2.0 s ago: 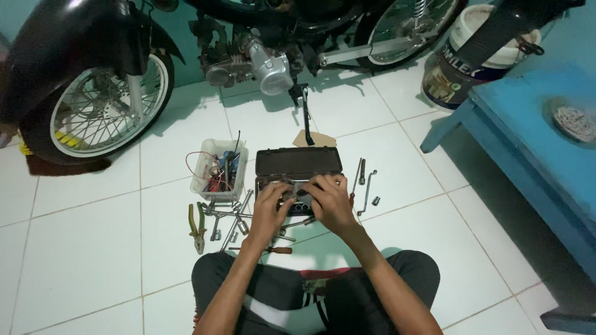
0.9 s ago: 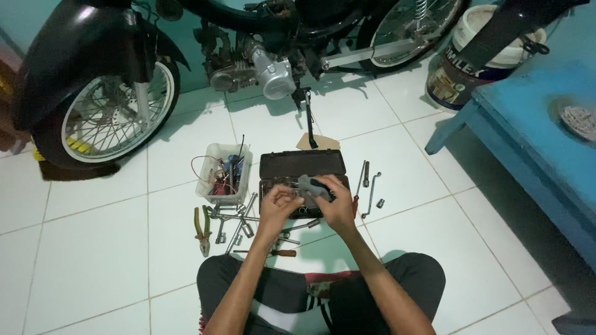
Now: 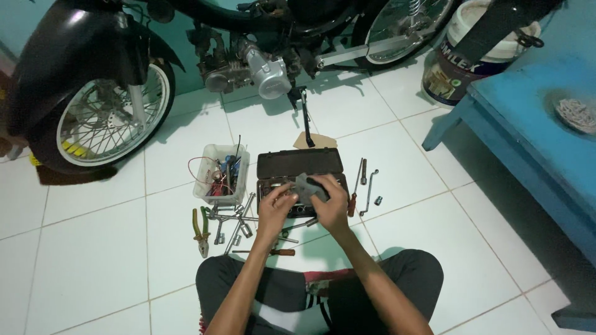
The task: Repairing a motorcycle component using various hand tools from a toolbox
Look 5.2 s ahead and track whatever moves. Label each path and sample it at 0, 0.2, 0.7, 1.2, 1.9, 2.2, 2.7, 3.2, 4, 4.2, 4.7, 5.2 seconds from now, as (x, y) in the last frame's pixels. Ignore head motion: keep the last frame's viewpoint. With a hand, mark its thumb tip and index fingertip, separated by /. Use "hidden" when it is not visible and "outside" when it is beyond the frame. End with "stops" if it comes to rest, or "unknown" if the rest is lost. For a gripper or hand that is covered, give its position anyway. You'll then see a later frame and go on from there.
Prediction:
left hand: (299, 198)/(292, 185) (289, 194)/(285, 181) (292, 196)/(287, 184) (292, 195)/(287, 184) (294, 198)/(287, 186) (287, 197)/(283, 186) (292, 200)/(294, 186) (297, 199)/(289, 187) (285, 193)/(283, 182) (293, 199)/(287, 186) (287, 196)/(283, 184) (288, 197)/(283, 186)
right hand: (315, 195)/(308, 178) (308, 203)/(301, 187) (309, 198)/(306, 181) (308, 197)/(304, 180) (306, 200)/(302, 183) (306, 202)/(299, 187) (314, 192)/(305, 178) (311, 197)/(305, 181) (303, 202)/(300, 185) (306, 196)/(303, 179) (300, 202)/(296, 186) (303, 201)/(301, 184)

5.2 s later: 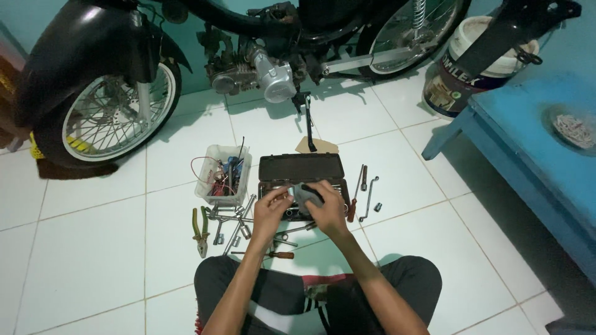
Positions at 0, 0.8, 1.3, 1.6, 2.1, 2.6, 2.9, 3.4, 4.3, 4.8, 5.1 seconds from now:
grey and black cloth: (304, 195) (310, 193) (307, 196) (308, 198) (317, 191) (305, 197) (307, 190) (301, 200) (307, 192) (305, 201) (312, 196)

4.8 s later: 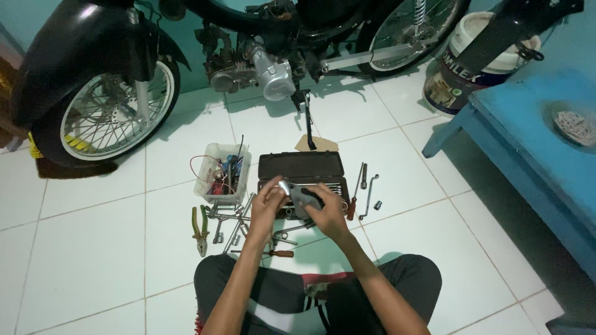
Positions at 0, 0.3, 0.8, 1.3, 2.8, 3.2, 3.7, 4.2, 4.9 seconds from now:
left hand: (284, 191)/(281, 179) (282, 193)/(280, 183) (292, 201)/(288, 188) (292, 198)/(288, 186) (285, 203)/(286, 189) (288, 202)/(289, 190) (288, 196)/(285, 187) (290, 198)/(282, 187) (291, 193)/(285, 182)

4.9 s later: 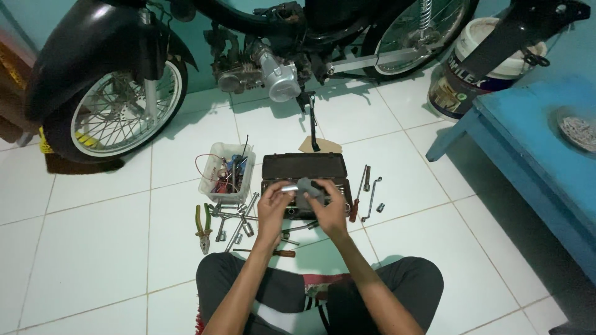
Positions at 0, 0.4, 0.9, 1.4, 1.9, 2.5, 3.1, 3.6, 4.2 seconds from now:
grey and black cloth: (309, 191) (304, 196) (312, 191) (309, 191) (309, 197) (309, 191) (308, 198) (313, 197) (320, 186)
chrome socket: (290, 188) (289, 191) (297, 192) (295, 191) (293, 190) (293, 192) (293, 192) (290, 192) (298, 199)
left hand: (294, 192)/(289, 182) (290, 193)/(285, 186) (299, 198)/(295, 188) (300, 197)/(295, 186) (291, 192)/(292, 176) (297, 199)/(291, 193) (295, 197)/(290, 188) (298, 201)/(294, 188) (301, 205)/(302, 191)
right hand: (306, 194)/(311, 181) (300, 200)/(305, 187) (309, 194)/(314, 181) (307, 195)/(310, 184) (308, 204)/(309, 189) (306, 195)/(313, 183) (304, 201)/(310, 188) (316, 205)/(311, 186) (325, 191)/(318, 176)

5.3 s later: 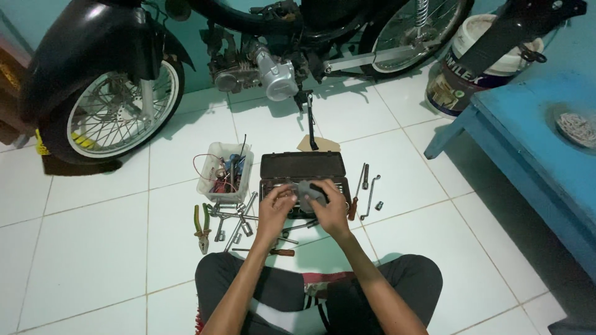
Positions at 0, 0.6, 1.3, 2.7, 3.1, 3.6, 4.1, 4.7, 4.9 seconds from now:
grey and black cloth: (310, 194) (311, 192) (312, 193) (311, 196) (307, 198) (306, 206) (313, 195) (317, 197) (307, 199)
chrome socket: (292, 188) (292, 200) (296, 195) (296, 192) (293, 190) (293, 188) (297, 194) (292, 197) (288, 188)
right hand: (307, 196)/(308, 182) (317, 198)/(309, 184) (310, 194)/(313, 183) (309, 198)/(312, 185) (308, 204)/(309, 189) (304, 209)/(303, 194) (308, 199)/(309, 186) (320, 201)/(311, 186) (309, 207)/(302, 190)

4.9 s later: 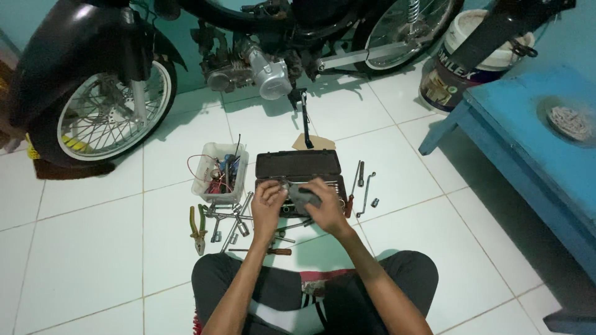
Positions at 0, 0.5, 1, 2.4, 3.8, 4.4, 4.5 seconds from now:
left hand: (285, 192)/(276, 182) (290, 197)/(286, 188) (297, 198)/(292, 188) (289, 196)/(285, 185) (291, 201)/(287, 188) (292, 200)/(290, 187) (294, 203)/(294, 190)
right hand: (305, 205)/(298, 189) (304, 204)/(302, 187) (306, 195)/(308, 182) (303, 201)/(304, 188) (302, 203)/(302, 189) (313, 204)/(303, 191) (314, 203)/(301, 195)

